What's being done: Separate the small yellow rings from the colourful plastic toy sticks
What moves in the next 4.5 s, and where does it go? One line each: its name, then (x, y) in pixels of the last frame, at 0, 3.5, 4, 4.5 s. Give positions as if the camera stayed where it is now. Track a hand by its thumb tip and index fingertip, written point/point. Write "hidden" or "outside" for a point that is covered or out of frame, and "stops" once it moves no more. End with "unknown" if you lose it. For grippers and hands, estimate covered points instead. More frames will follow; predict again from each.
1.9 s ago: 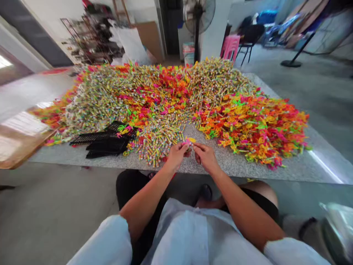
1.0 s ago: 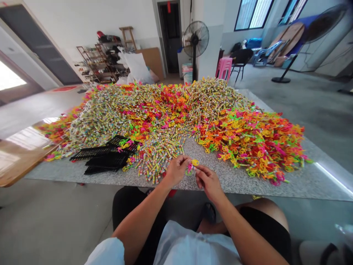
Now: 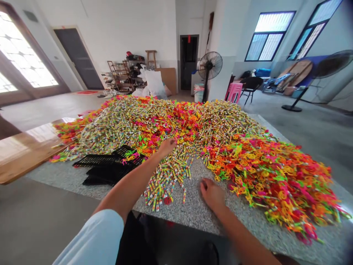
right hand: (204, 183)/(203, 180) (198, 175)/(197, 175) stops

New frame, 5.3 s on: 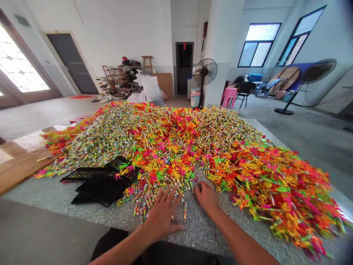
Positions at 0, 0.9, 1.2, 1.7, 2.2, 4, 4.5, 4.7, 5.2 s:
green plastic toy piece: hidden (195, 177) (195, 173) (199, 181) (214, 201) (225, 202) (262, 170) hidden hidden
patterned toy stick: hidden (196, 192) (216, 209) (217, 211) (222, 206) hidden (269, 180) hidden hidden
left hand: (180, 220)/(183, 193) (182, 180)/(183, 171) (199, 176)/(194, 169) (204, 185)/(200, 183) (214, 198)/(214, 201) (237, 207)/(231, 203) (197, 176)/(198, 174) (195, 169)/(196, 167) (188, 165)/(188, 163)
right hand: (198, 186)/(200, 185) (197, 196)/(200, 194) (214, 211)/(215, 209) (220, 215)/(221, 214) (223, 207)/(220, 203) (228, 205)/(223, 203) (260, 185)/(257, 180) (228, 182)/(226, 180) (192, 181)/(195, 181)

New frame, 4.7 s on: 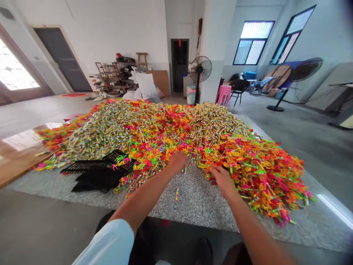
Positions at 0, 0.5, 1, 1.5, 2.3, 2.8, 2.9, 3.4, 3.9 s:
yellow ringed plastic toy piece: hidden (178, 151) (169, 164) (184, 175) (189, 177) stops
patterned toy stick: hidden (183, 167) (186, 180) (191, 179) (193, 184) stops
left hand: (186, 159)/(187, 158) (179, 155)/(180, 153) (170, 160)/(174, 164) (182, 171)/(182, 173) (184, 176)/(183, 177) (185, 176)/(185, 178) stops
right hand: (212, 167)/(211, 166) (183, 169)/(186, 170) (188, 178)/(189, 179) (189, 180)/(190, 178) (191, 184)/(192, 180) (193, 183)/(193, 181) (195, 182)/(194, 182) (195, 184)/(195, 181) (192, 186)/(192, 182)

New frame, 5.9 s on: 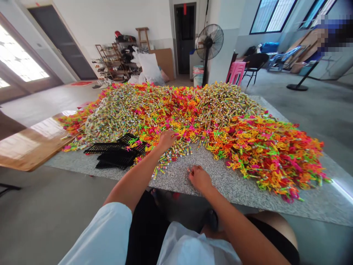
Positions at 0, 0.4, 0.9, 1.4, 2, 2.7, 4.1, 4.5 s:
patterned toy stick: (189, 170) (199, 151) (202, 150) (199, 153) (202, 158) (202, 161) (204, 168) (204, 172)
pink plastic toy piece: hidden (179, 143) (193, 156) (194, 152) (194, 156) (197, 158) (200, 165) (200, 169)
right hand: (192, 172)/(193, 172) (199, 154)/(200, 154) (203, 150)/(204, 151) (202, 154)/(202, 155) (203, 158)/(201, 158) (206, 159)/(203, 159) (203, 167)/(206, 170) (203, 170)/(206, 173)

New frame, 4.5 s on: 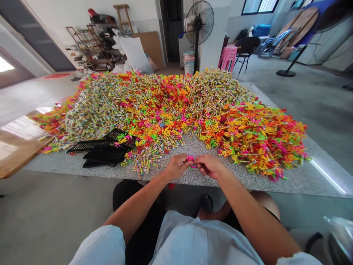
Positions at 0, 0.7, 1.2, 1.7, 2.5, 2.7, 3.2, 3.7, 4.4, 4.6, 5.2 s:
pink plastic toy piece: (191, 160) (221, 124) hidden hidden hidden hidden hidden hidden hidden hidden hidden
yellow ringed plastic toy piece: hidden hidden (162, 131) (163, 143) (175, 144) (178, 143) (181, 148) (183, 151) hidden hidden hidden
patterned toy stick: hidden hidden (180, 139) (183, 144) (183, 143) (185, 145) (186, 149) (188, 151) hidden hidden hidden
left hand: (192, 162)/(191, 165) (175, 138)/(180, 131) (166, 132)/(166, 134) (168, 143)/(166, 143) (176, 147)/(178, 144) (179, 147)/(179, 148) (181, 151)/(181, 153) (185, 154)/(185, 154) (169, 138)/(166, 131) (169, 139)/(168, 133) (164, 135)/(164, 138)
right hand: (194, 160)/(197, 163) (221, 123)/(221, 120) (180, 140)/(181, 140) (181, 141)/(184, 144) (187, 142)/(186, 142) (188, 142)/(188, 145) (187, 146)/(188, 148) (189, 149)/(188, 150) (196, 134)/(195, 134) (185, 143)/(185, 142) (185, 140)/(187, 139)

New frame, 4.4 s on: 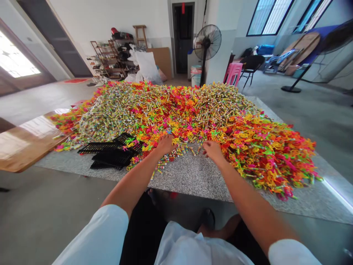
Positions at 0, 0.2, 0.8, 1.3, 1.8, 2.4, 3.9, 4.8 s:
yellow ringed plastic toy piece: (175, 141) (174, 138) (172, 140) (186, 150) (188, 151) (190, 155) (198, 154) (198, 162)
patterned toy stick: hidden (192, 149) (190, 146) (193, 151) (195, 154) (196, 157) (204, 155) (203, 160)
left hand: (177, 145)/(174, 138) (176, 146)/(176, 140) (173, 142)/(172, 145) (185, 148)/(183, 153) (187, 149)/(185, 154) (189, 152)/(185, 158) (194, 162)/(193, 156) (192, 163)/(193, 158)
right hand: (204, 143)/(202, 143) (191, 152)/(192, 151) (193, 148)/(195, 148) (195, 152)/(194, 150) (198, 152)/(196, 153) (198, 157)/(195, 156) (207, 156)/(203, 153) (205, 162)/(204, 159)

